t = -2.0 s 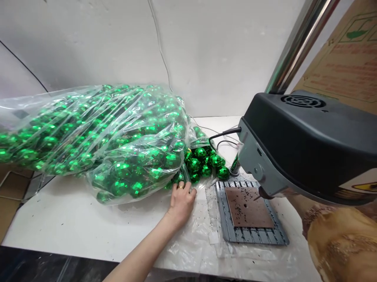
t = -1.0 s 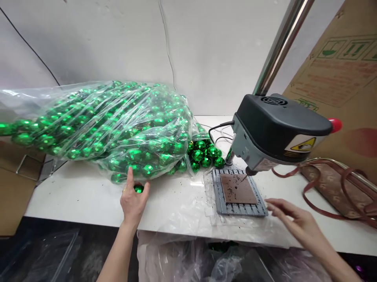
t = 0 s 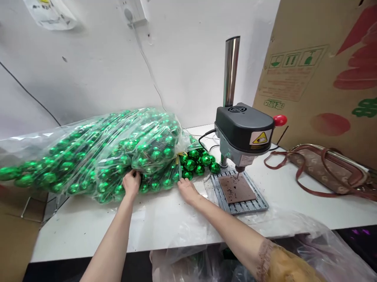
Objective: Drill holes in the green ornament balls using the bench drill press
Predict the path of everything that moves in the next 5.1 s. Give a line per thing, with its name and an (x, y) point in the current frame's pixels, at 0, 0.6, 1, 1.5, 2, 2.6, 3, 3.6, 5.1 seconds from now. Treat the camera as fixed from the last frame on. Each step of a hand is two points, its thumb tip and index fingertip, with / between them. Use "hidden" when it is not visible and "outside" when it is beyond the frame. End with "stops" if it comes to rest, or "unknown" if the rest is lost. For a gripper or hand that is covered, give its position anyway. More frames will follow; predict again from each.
green ornament ball: hidden hidden (155, 210) (220, 188) (215, 180) (225, 195) (230, 217) (229, 181) (151, 217)
large clear bag of green balls: (109, 155) (115, 156) (134, 156) stops
open translucent plastic sack: (227, 262) (227, 262) (227, 262) (227, 262) (227, 262) outside outside outside outside
left hand: (138, 170)/(139, 170) (143, 174)/(137, 168) (151, 195)/(144, 191) (215, 181)/(215, 179) (212, 176)/(211, 174) (223, 191)/(218, 184) (234, 218)/(227, 207) (228, 178)/(219, 175) (155, 217)/(141, 218)

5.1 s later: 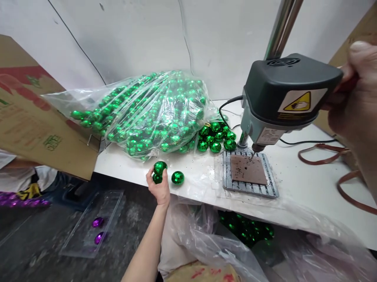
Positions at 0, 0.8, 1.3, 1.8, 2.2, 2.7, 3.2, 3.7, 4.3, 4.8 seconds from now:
green ornament ball: (160, 168) (205, 152) (194, 145) (194, 147) (201, 145) (237, 165) (221, 166) (173, 167) (216, 166) (213, 150)
green ornament ball: (177, 178) (177, 178) (177, 178) (177, 178) (177, 178) (177, 178) (177, 178) (170, 176) (210, 176) (211, 175)
green ornament ball: (157, 178) (187, 165) (206, 156) stops
drill press lever with red knob: (349, 81) (348, 76) (346, 77) (349, 78) (353, 78) (356, 77) (350, 79) (350, 81) (353, 80) (355, 79)
left hand: (162, 168)/(152, 166) (213, 151)/(206, 143) (199, 145)/(190, 141) (194, 146)/(189, 142) (202, 146)/(196, 140) (239, 165)/(232, 157) (224, 171)/(217, 159) (177, 168)/(169, 161) (220, 171)/(215, 161) (214, 150)/(208, 144)
right hand: (347, 46)/(348, 79) (361, 32)/(345, 78) (365, 30)/(343, 77) (370, 27)/(341, 78) (361, 31)/(343, 73) (354, 35)/(351, 69) (359, 29)/(352, 71) (361, 32)/(349, 72) (368, 27)/(349, 73) (369, 24)/(349, 73)

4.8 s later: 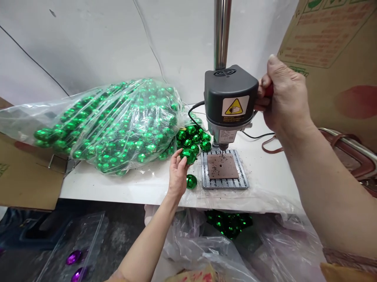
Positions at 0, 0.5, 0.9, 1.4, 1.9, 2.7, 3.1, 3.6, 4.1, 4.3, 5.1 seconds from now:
green ornament ball: (187, 156) (211, 161) (212, 161) (219, 160) (222, 161) (221, 161) (221, 162) (221, 162) (221, 161) (227, 184) hidden
green ornament ball: (191, 182) (191, 182) (191, 182) (191, 182) (191, 182) (191, 182) (191, 182) (191, 182) (191, 182) (191, 182) (208, 168)
drill press lever with red knob: (269, 89) (268, 89) (269, 89) (269, 88) (270, 86) (276, 130) (273, 136) (273, 141) (275, 124) (275, 108) (274, 108)
left hand: (186, 156)/(182, 150) (206, 155)/(206, 152) (214, 160)/(208, 153) (223, 164)/(216, 153) (228, 167)/(220, 156) (229, 166)/(220, 156) (228, 167)/(220, 156) (227, 167)/(220, 156) (227, 165)/(219, 156) (235, 189)/(227, 176) (210, 171)/(203, 163)
right hand: (266, 51)/(267, 84) (269, 47)/(268, 85) (270, 46)/(268, 85) (267, 47)/(267, 84) (260, 54)/(265, 79) (274, 115)/(277, 147) (268, 128)/(279, 151) (263, 141)/(277, 156) (271, 108)/(277, 137) (266, 84)/(278, 114) (272, 82)/(279, 116)

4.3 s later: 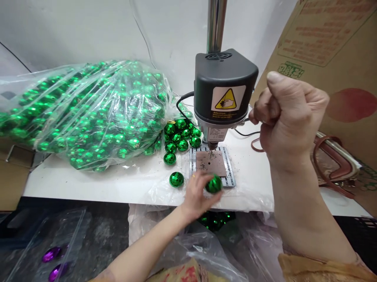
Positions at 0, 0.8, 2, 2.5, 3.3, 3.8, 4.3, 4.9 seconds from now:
green ornament ball: (176, 179) (195, 167) (210, 160) (210, 160) (211, 159) (214, 223) hidden hidden
green ornament ball: hidden (183, 145) (183, 145) (183, 145) (183, 145) (183, 145) (182, 143) (198, 153)
drill press lever with red knob: (276, 106) (274, 106) (274, 125) (269, 139) (268, 140) (274, 106) stops
left hand: (222, 190)/(215, 177) (197, 170)/(191, 161) (217, 166)/(210, 152) (217, 166)/(211, 153) (217, 165)/(208, 152) (222, 235)/(220, 214) (184, 150)/(188, 144) (200, 151)/(195, 144)
right hand: (268, 74)/(277, 114) (277, 71)/(278, 116) (276, 102)/(274, 142) (265, 129)/(272, 155) (261, 131)/(271, 156) (271, 75)/(277, 117) (275, 74)/(279, 117) (281, 73)/(280, 117)

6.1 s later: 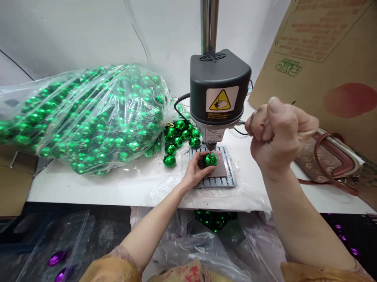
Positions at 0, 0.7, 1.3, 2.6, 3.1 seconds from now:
green ornament ball: (170, 161) (170, 161) (170, 161) (200, 159) (209, 159)
drill press lever with red knob: (269, 125) (263, 143) (266, 130) (269, 106) (270, 103)
left hand: (216, 166)/(208, 154) (216, 166)/(208, 155) (216, 164)/(207, 154) (202, 160)/(198, 151) (213, 164)/(207, 152)
right hand: (270, 101)/(269, 139) (256, 138)/(267, 158) (267, 111)/(268, 145) (274, 75)/(274, 115) (277, 75)/(273, 115)

